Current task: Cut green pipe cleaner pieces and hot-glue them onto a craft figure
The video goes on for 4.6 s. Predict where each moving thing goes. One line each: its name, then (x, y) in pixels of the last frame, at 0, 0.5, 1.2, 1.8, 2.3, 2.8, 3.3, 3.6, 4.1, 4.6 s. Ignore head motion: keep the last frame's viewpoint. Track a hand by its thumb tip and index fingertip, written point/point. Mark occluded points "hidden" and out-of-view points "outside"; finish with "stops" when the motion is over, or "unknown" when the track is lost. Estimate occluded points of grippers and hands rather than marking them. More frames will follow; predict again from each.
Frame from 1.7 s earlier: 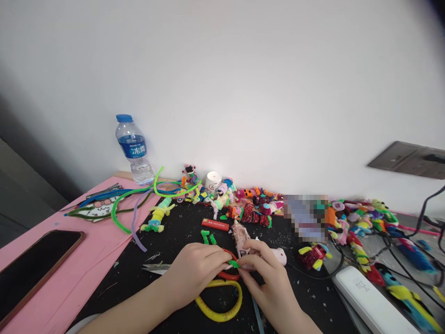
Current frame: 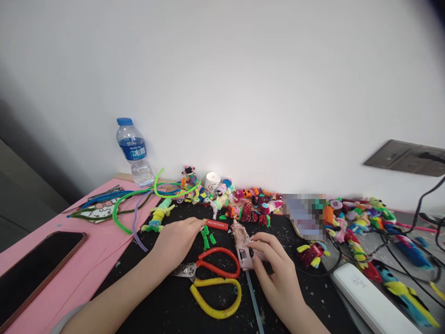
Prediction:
small folded green pipe cleaner piece: (206, 228) hidden hidden hidden hidden hidden (240, 253) stops
left hand: (197, 227)/(206, 224) (200, 227)/(209, 222) (199, 225)/(206, 219) (206, 223)/(212, 223) (221, 214)/(220, 218) (220, 209)/(220, 215) (233, 251)/(239, 259) (231, 252)/(237, 260) (231, 251)/(240, 257) (231, 256)/(238, 263)
right hand: (258, 253)/(248, 248) (257, 254)/(247, 249) (257, 254)/(247, 250) (257, 254)/(248, 249) (259, 253)/(249, 248) (261, 252)/(251, 248) (252, 259)/(241, 258) stops

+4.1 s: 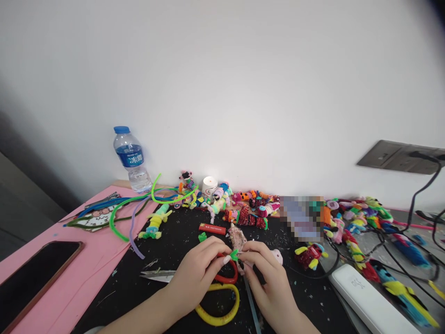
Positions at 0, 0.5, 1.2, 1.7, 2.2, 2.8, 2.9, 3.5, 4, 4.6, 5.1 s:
small folded green pipe cleaner piece: (234, 254) (234, 258) (222, 243) (214, 235) (216, 235) stops
pink hot glue gun: (240, 243) (240, 243) (245, 253) (245, 252) (254, 253) stops
left hand: (226, 256)/(235, 261) (226, 260)/(234, 267) (216, 247)/(221, 252) (209, 239)/(213, 242) (210, 240)/(216, 243) (212, 242)/(218, 247) (212, 242)/(218, 247) (211, 242)/(218, 248) (210, 241)/(217, 246) stops
right hand: (248, 263)/(236, 260) (248, 264)/(236, 264) (268, 266)/(250, 239) (266, 265)/(250, 238) (255, 263)/(250, 257) (250, 265)/(258, 271) (250, 265)/(258, 270) (249, 265)/(260, 271) (250, 262)/(257, 269) stops

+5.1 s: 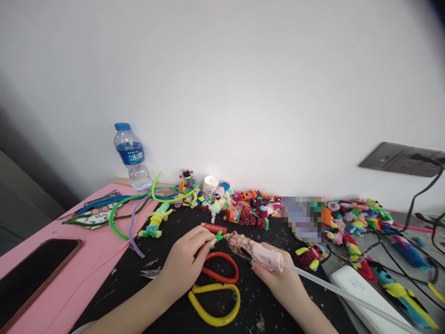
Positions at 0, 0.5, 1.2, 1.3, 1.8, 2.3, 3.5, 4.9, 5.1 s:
small folded green pipe cleaner piece: (219, 237) (219, 238) (220, 238) (220, 238) (219, 237) (219, 236) (215, 235) (234, 268) (234, 268)
pink hot glue gun: (256, 252) (255, 253) (256, 253) (255, 253) (256, 252) (255, 249) (247, 253) (242, 244) (242, 244)
left hand: (211, 240)/(218, 245) (212, 242)/(219, 247) (212, 242)/(219, 246) (212, 242)/(219, 246) (211, 241)/(219, 245) (210, 241)/(218, 245) (211, 240)/(214, 246) (227, 270)/(230, 280) (227, 271)/(230, 279)
right hand: (254, 260)/(257, 266) (253, 263)/(254, 267) (254, 261)/(257, 268) (254, 262)/(257, 268) (254, 261)/(256, 266) (255, 258)/(254, 263) (269, 263)/(253, 238) (246, 271)/(237, 270) (246, 271)/(237, 270)

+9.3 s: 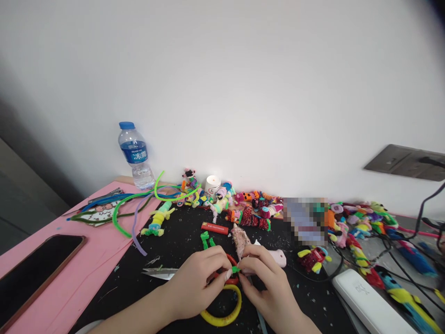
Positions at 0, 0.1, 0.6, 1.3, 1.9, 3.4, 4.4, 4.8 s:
small folded green pipe cleaner piece: (235, 269) (235, 269) (235, 269) (235, 270) (235, 270) (237, 265) (215, 238) (218, 239)
left hand: (227, 272)/(230, 280) (226, 271)/(230, 280) (228, 271)/(231, 280) (229, 271)/(231, 282) (229, 272)/(231, 283) (204, 224)/(199, 237) (203, 224)/(204, 227) (207, 229)/(208, 231)
right hand: (245, 271)/(238, 272) (246, 272)/(239, 271) (247, 272)/(239, 272) (246, 271)/(238, 272) (246, 272)/(239, 273) (248, 270)/(241, 266) (225, 243)/(218, 238) (224, 243)/(221, 240)

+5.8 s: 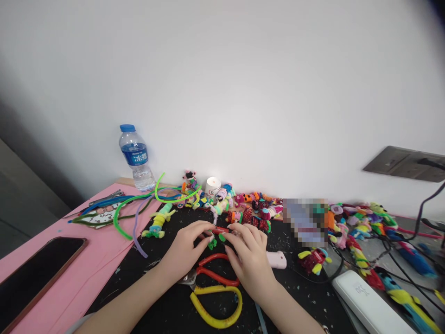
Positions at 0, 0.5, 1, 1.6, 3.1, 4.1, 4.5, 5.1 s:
small folded green pipe cleaner piece: (222, 238) (218, 242) (218, 240) (218, 240) (221, 245) stops
bent green pipe cleaner piece: (212, 244) (212, 241) (212, 239) (211, 240) (217, 247) (219, 250) stops
left hand: (210, 237)/(220, 229) (213, 243)/(222, 238) (212, 242)/(221, 234) (212, 241)/(219, 240) (218, 237)/(216, 231) (221, 239)/(218, 242) (221, 241)/(221, 238) (221, 243)/(220, 236)
right hand: (231, 244)/(224, 235) (226, 249)/(219, 238) (226, 248)/(220, 237) (227, 246)/(221, 237) (229, 250)/(224, 241) (226, 252)/(223, 244) (228, 250)/(224, 241) (228, 251)/(224, 239)

